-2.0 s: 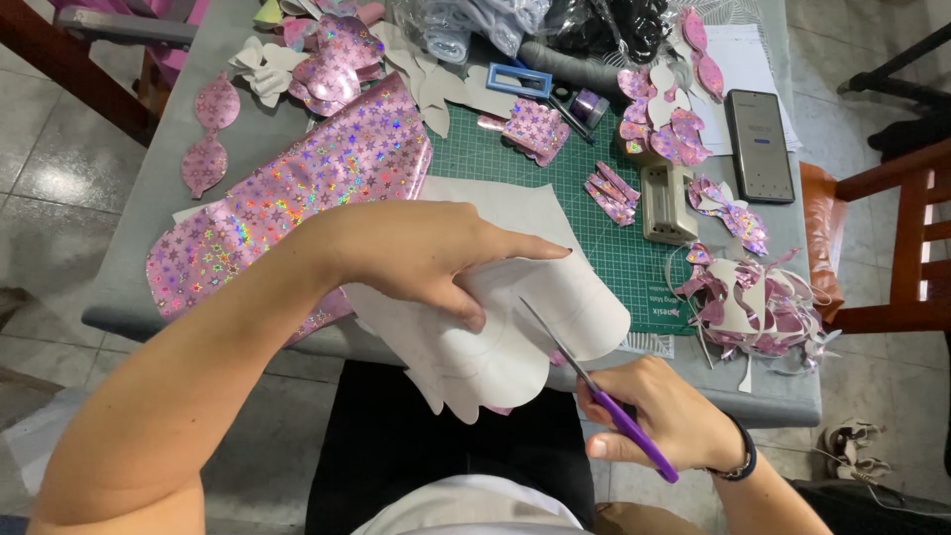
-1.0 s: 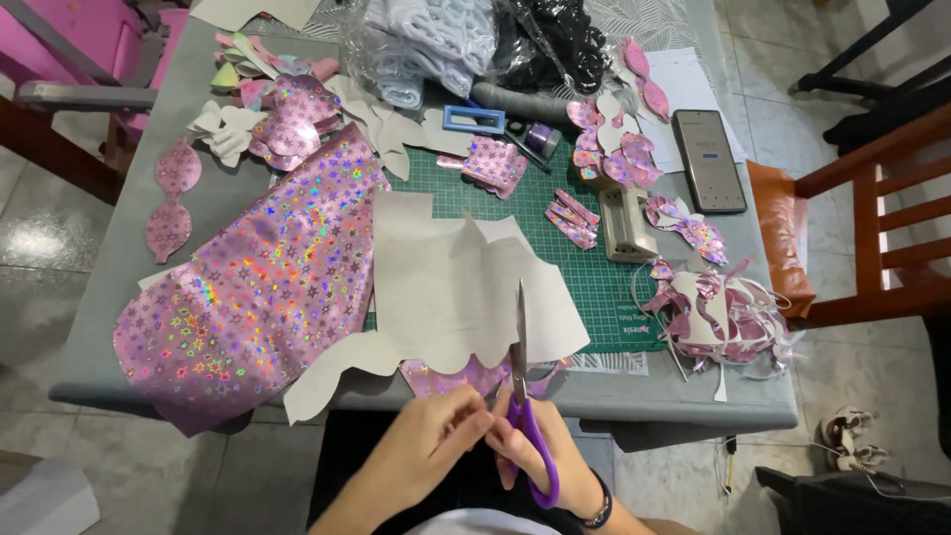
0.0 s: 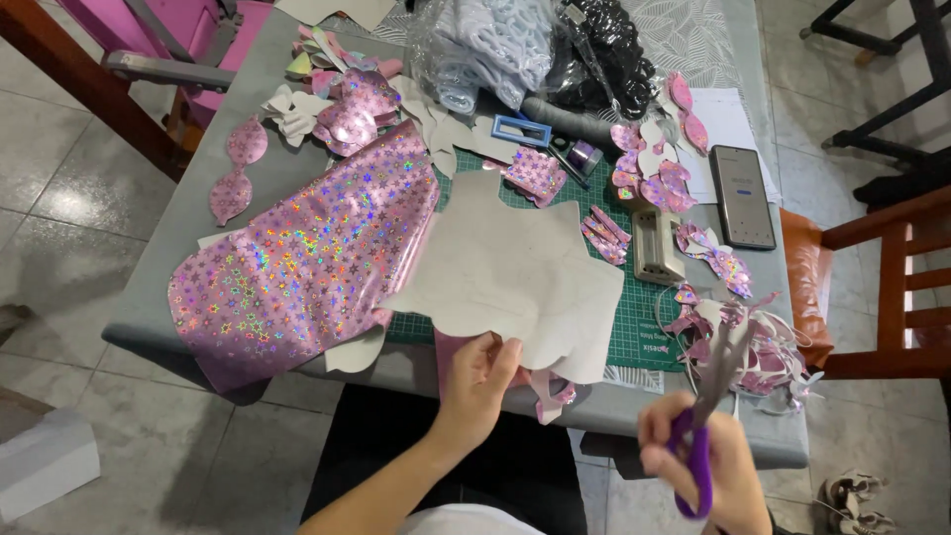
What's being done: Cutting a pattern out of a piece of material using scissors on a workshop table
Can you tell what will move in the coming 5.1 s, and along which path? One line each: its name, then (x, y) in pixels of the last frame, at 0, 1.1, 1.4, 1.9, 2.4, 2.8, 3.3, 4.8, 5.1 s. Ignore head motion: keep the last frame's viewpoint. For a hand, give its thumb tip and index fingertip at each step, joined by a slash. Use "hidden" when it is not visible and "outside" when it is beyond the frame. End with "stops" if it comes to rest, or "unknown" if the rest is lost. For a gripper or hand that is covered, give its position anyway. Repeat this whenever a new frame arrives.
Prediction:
purple-handled scissors: (701, 413) (646, 407) (567, 458) (538, 432) (527, 425) (534, 420) stops
white-backed pink sheet with scalloped edge: (508, 279) (524, 327) (518, 327) (524, 321) (531, 315) (535, 317) (538, 325) (542, 325) (535, 315)
left hand: (517, 343)/(513, 367) (489, 342)/(471, 363) (493, 344)/(489, 364) (503, 351)/(497, 370) (513, 354)/(503, 378) (503, 355)/(492, 387) (508, 360)/(489, 388) (510, 365)/(498, 391) (518, 366)/(519, 384)
right hand: (635, 454)/(661, 449) (591, 438)/(619, 445) (566, 503)/(582, 508) (544, 474)/(545, 483) (531, 470)/(523, 471) (539, 466)/(532, 466) (536, 461)/(539, 454) (533, 463)/(549, 466) (532, 464)/(533, 464)

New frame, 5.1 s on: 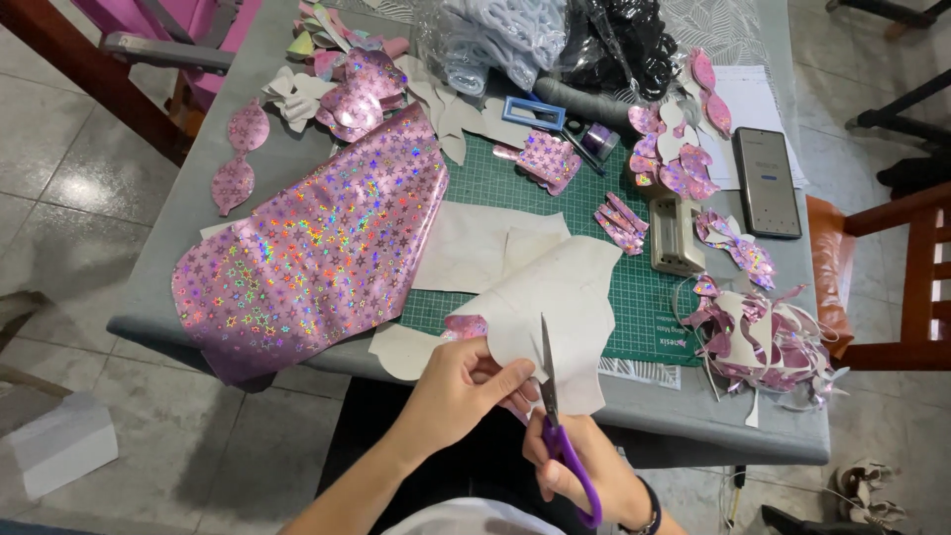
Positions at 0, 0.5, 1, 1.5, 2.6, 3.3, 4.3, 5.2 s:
purple-handled scissors: (554, 422) (542, 417) (544, 417) (545, 419) (541, 422) (562, 430) (577, 421) (589, 430)
white-backed pink sheet with scalloped edge: (550, 312) (547, 307) (542, 307) (550, 309) (548, 318) (565, 328) (582, 338) (598, 338)
left hand: (532, 365)/(532, 384) (529, 375)/(523, 398) (526, 376)/(520, 398) (526, 385)/(507, 412) (523, 380)/(496, 342) (538, 377)/(511, 338) (554, 385)/(536, 343) (557, 384)/(546, 333)
right hand: (547, 470)/(547, 466) (539, 466)/(521, 460) (535, 465)/(526, 467) (545, 470)/(532, 462) (538, 477)/(529, 463) (548, 482)/(551, 475) (582, 485)/(563, 464) (595, 495)/(583, 473)

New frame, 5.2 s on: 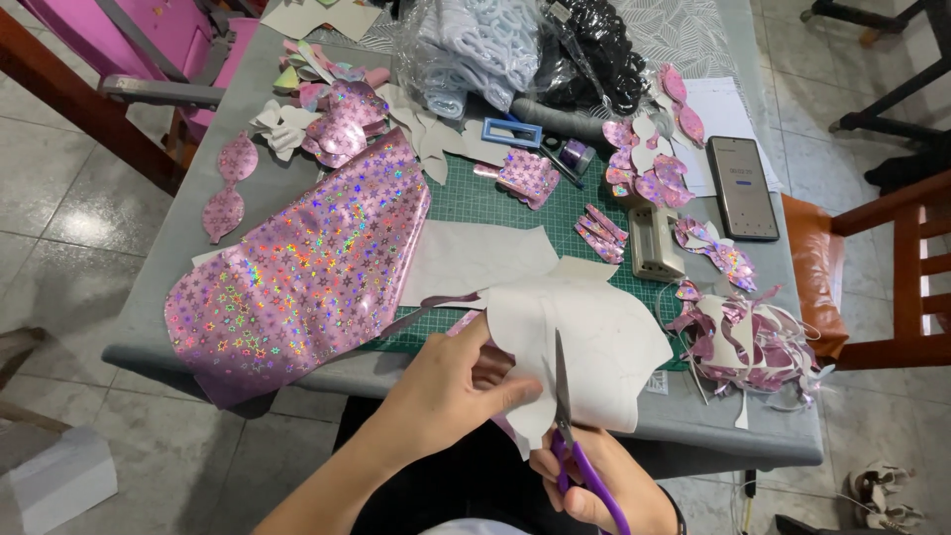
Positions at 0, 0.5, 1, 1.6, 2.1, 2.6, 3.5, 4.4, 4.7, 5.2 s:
purple-handled scissors: (566, 435) (575, 440) (574, 436) (586, 439) (595, 431) (599, 426) (580, 409) (584, 411) stops
white-backed pink sheet with scalloped edge: (572, 345) (578, 352) (583, 358) (588, 358) (600, 358) (601, 351) stops
left hand: (533, 392)/(523, 343) (535, 396)/(523, 354) (538, 401)/(533, 355) (539, 394)/(535, 351) (543, 397)/(546, 352) (548, 395)/(544, 343) (543, 371)/(555, 278) (549, 387)/(573, 288) (553, 388)/(571, 294) (555, 390)/(574, 287)
right hand: (570, 498)/(565, 480) (579, 497)/(585, 489) (586, 498)/(585, 482) (590, 498)/(600, 484) (610, 492)/(608, 468) (612, 489)/(618, 463) (586, 468)/(583, 459) (601, 482)/(586, 455) stops

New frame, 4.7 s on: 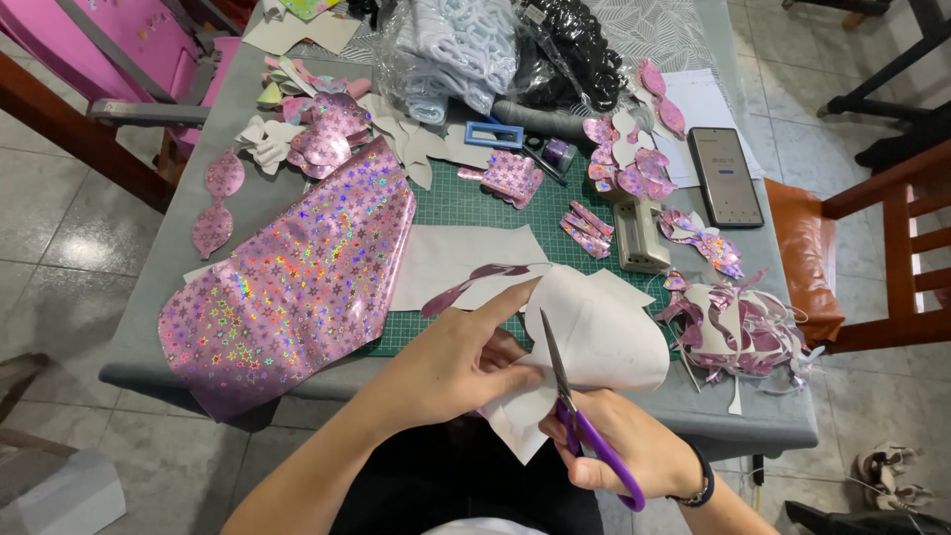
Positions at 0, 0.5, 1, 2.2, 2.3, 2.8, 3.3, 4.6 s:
purple-handled scissors: (569, 406) (572, 410) (572, 411) (575, 412) (575, 412) (575, 414) (564, 409) (524, 454)
white-backed pink sheet with scalloped edge: (588, 336) (587, 339) (588, 342) (587, 347) (587, 347) (589, 347) (569, 348) (550, 351)
left hand: (540, 382)/(554, 289) (541, 384)/(557, 282) (539, 385)/(555, 285) (544, 384)/(564, 287) (543, 386)/(565, 291) (538, 385)/(562, 293) (524, 373)/(538, 300) (503, 398)/(500, 403)
right hand: (581, 474)/(570, 446) (586, 477)/(573, 451) (581, 476)/(576, 454) (592, 479)/(580, 452) (587, 477)/(581, 450) (583, 475)/(586, 453) (562, 464)/(577, 449) (509, 476)/(515, 489)

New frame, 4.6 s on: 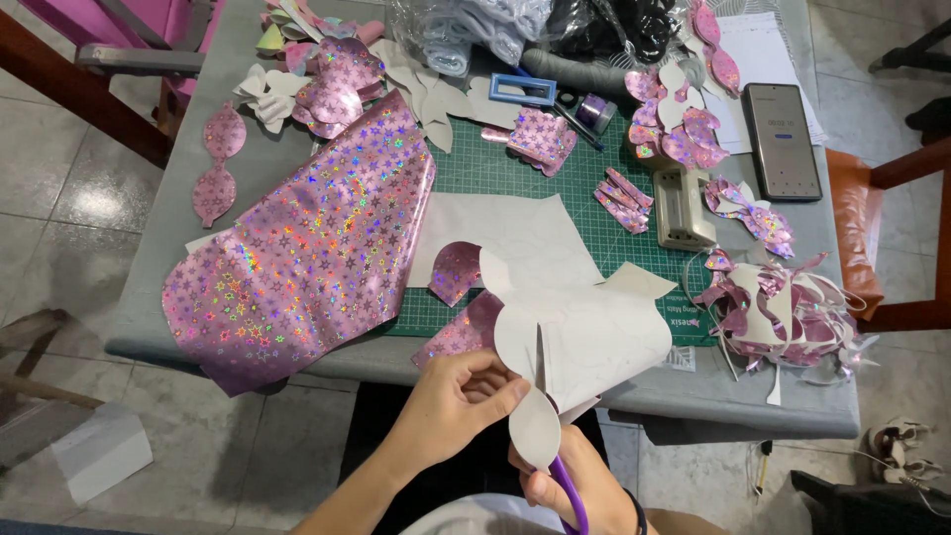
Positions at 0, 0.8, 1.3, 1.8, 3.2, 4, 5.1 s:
purple-handled scissors: (550, 450) (556, 456) (560, 450) (562, 449) (557, 421) (563, 424) (568, 428)
white-backed pink sheet with scalloped edge: (580, 339) (580, 339) (592, 335) (586, 329) (567, 321) (566, 322) (572, 332)
left hand: (527, 388)/(523, 391) (529, 388)/(528, 390) (539, 362)/(527, 322) (542, 369)/(532, 323) (541, 377)/(513, 322) (543, 385)/(525, 331) (539, 391)/(520, 366)
right hand: (535, 479)/(537, 483) (527, 475)/(536, 496) (538, 478)/(553, 490) (545, 483)/(539, 474) (547, 464)/(533, 460) (558, 464)/(547, 460) (568, 478)/(560, 474)

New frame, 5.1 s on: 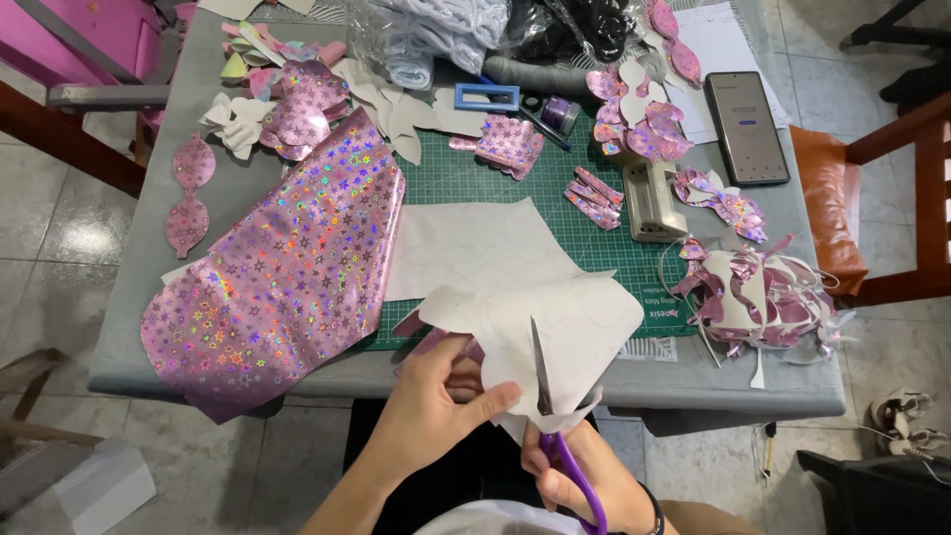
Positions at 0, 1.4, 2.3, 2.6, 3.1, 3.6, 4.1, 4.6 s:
purple-handled scissors: (548, 425) (551, 405) (555, 415) (555, 412) (558, 417) (558, 415) (560, 413) (566, 399)
white-backed pink sheet with scalloped edge: (547, 330) (559, 316) (564, 322) (564, 322) (570, 326) stops
left hand: (518, 391)/(499, 368) (521, 372)/(501, 347) (520, 376)/(510, 336) (526, 372)/(512, 337) (524, 372)/(512, 339) (523, 367)/(514, 315) (522, 372)/(513, 331) (524, 356)/(511, 283)
right hand: (547, 475)/(545, 471) (554, 474)/(532, 466) (551, 480)/(551, 483) (561, 480)/(550, 484) (557, 479)/(564, 462) (553, 482)/(558, 461) (564, 485)/(562, 458) (560, 467)/(560, 450)

